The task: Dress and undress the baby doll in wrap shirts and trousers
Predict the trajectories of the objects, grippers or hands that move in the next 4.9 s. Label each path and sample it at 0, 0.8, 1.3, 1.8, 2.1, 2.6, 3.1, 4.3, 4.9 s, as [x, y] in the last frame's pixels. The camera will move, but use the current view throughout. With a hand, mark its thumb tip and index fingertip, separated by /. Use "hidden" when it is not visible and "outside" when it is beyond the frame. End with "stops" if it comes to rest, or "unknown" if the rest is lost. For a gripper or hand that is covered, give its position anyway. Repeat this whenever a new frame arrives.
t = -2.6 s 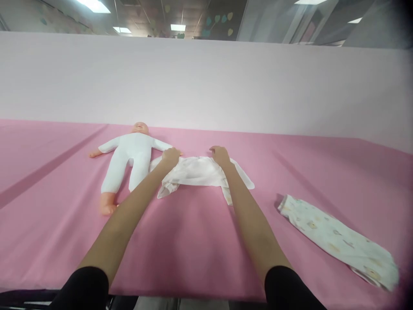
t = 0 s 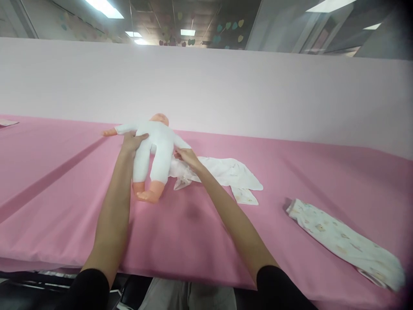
baby doll with white body: [155, 141] [237, 165] [227, 172] [218, 177] [218, 176] [220, 175] [221, 176] stops
white baby wrap shirt: [218, 172] [218, 172] [218, 172] [186, 173] [186, 174] [184, 178] [185, 172] stops
left hand: [151, 135]/[146, 133] [203, 137]/[204, 135] [183, 124]/[184, 124] [175, 157]/[177, 158] [169, 162]/[171, 157] [170, 165]/[170, 164] [180, 156]/[181, 161] [184, 160]/[176, 159] [182, 159]/[182, 160]
right hand: [177, 147]/[175, 153] [246, 149]/[240, 153] unknown

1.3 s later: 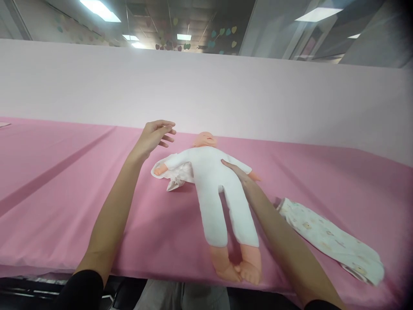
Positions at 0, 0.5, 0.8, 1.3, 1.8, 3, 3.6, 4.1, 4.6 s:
baby doll with white body: [219, 173] [210, 178] stops
left hand: [173, 126]/[175, 126] [169, 159]/[170, 160] [163, 164]/[165, 159] [164, 167]/[165, 165] [173, 158]/[175, 162] [177, 162]/[170, 161] [175, 161]/[176, 162] [171, 165]/[169, 157] [167, 157]/[168, 148]

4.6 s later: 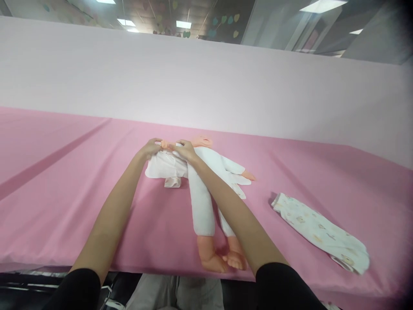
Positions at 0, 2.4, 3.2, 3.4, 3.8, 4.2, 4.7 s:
white baby wrap shirt: [171, 167] [187, 161] [188, 161] [189, 160] [187, 158] [193, 158] [185, 157]
left hand: [163, 151]/[164, 141] [162, 158]/[164, 159] [172, 151]/[174, 154] [179, 162]/[178, 154] [179, 161]/[175, 155] [189, 157]/[199, 148] [235, 170]/[227, 171]
right hand: [170, 145]/[173, 146] [197, 145]/[194, 145] [197, 147]/[196, 144] [205, 145]/[202, 141] [223, 151]/[220, 150] [228, 172]/[226, 173] unknown

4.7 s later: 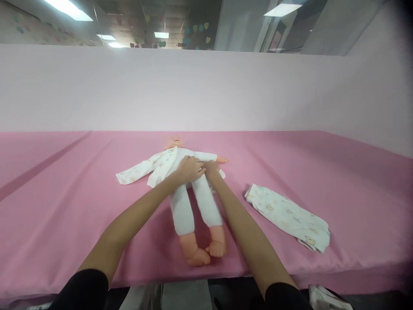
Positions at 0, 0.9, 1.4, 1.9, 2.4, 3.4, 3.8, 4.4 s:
baby doll with white body: [187, 174] [169, 168] [168, 170] [168, 169] [168, 170] [169, 172] stops
white baby wrap shirt: [161, 163] [154, 162] [200, 177] [201, 174] [201, 174] [210, 172] stops
left hand: [205, 169]/[200, 171] [199, 165]/[199, 148] [202, 153]/[213, 143] [201, 150]/[205, 138] [200, 152]/[206, 139] [198, 160]/[200, 155] [199, 165]/[200, 155] [199, 167]/[201, 156]

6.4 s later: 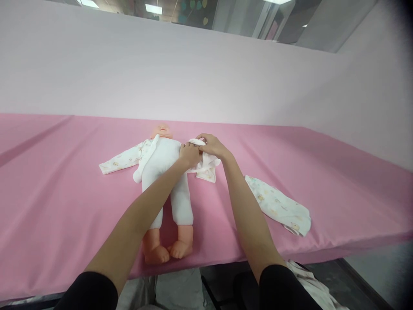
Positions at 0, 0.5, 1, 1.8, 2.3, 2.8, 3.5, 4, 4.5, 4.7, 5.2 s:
white baby wrap shirt: [205, 164] [197, 157] [187, 149] [178, 145] [173, 146] [156, 149] [183, 151] [186, 156] [184, 150] [184, 151] [129, 152]
patterned baby trousers: [278, 204] [278, 204] [278, 204] [278, 204] [278, 204] [278, 204] [278, 204] [278, 204] [278, 204] [278, 204] [248, 193]
right hand: [202, 149]/[194, 142] [191, 146]/[186, 136] [200, 147]/[198, 146] [188, 146]/[185, 146] [178, 142]/[174, 141] [170, 152]/[174, 154] [199, 137]/[199, 137] [198, 159]/[201, 159] [190, 159]/[192, 159] [195, 158]/[196, 158] unknown

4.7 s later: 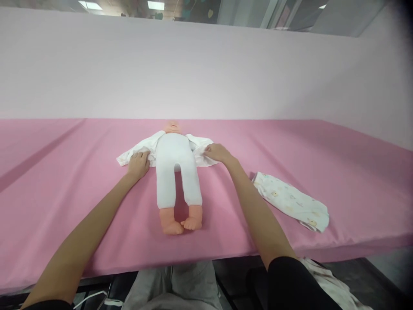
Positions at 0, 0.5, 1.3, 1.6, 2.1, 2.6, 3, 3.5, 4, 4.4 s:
white baby wrap shirt: [197, 149] [145, 151] stops
patterned baby trousers: [292, 201] [261, 189] [187, 161] [172, 176] [166, 189] [159, 196] [183, 171] [215, 163] [186, 208] [184, 211]
left hand: [148, 159]/[149, 154] [144, 169]/[147, 163] [143, 164]/[146, 156] [160, 178]/[167, 167] [159, 178]/[160, 171] unknown

